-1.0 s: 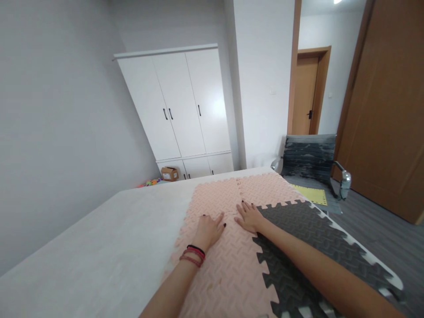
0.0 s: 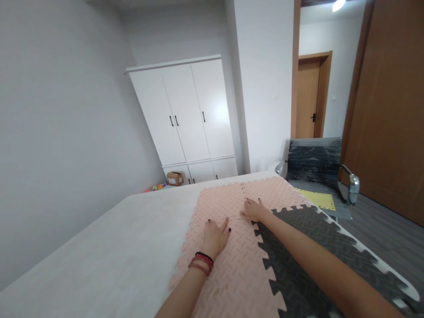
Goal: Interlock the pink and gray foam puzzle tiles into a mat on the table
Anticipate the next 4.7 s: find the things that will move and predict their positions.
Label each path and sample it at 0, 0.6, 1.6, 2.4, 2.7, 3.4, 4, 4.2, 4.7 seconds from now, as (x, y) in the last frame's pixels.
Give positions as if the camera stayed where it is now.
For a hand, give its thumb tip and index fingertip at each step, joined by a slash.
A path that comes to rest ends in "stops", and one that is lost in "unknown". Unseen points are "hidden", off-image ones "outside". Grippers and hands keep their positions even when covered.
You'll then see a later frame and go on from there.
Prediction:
left hand: (230, 228)/(227, 217) (218, 229)/(219, 213) (206, 199)/(200, 198) (242, 188)/(239, 185) unknown
right hand: (241, 211)/(245, 202) (261, 204)/(260, 200) (290, 193)/(289, 189) (288, 192)/(288, 187) stops

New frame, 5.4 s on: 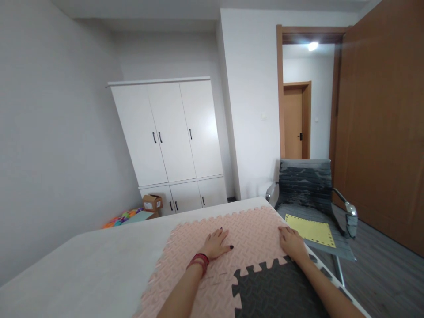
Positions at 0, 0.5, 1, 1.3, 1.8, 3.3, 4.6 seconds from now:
left hand: (232, 248)/(228, 232) (231, 264)/(228, 232) (228, 240)/(227, 233) (229, 223)/(227, 218) (234, 225)/(232, 220) outside/(186, 302) outside
right hand: (283, 235)/(280, 228) (284, 236)/(280, 228) (284, 235)/(280, 229) (283, 233)/(280, 228) (284, 234)/(280, 228) (259, 299)/(258, 286) (273, 316)/(269, 294)

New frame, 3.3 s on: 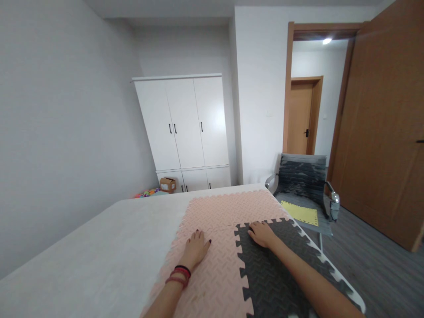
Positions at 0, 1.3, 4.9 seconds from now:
dark gray foam puzzle tile: (282, 260) (282, 260) (282, 244)
left hand: (209, 243)/(205, 234) (250, 311)/(255, 295) (238, 308)/(238, 274)
right hand: (250, 233)/(250, 230) (256, 237)/(256, 232) (281, 260)/(287, 254)

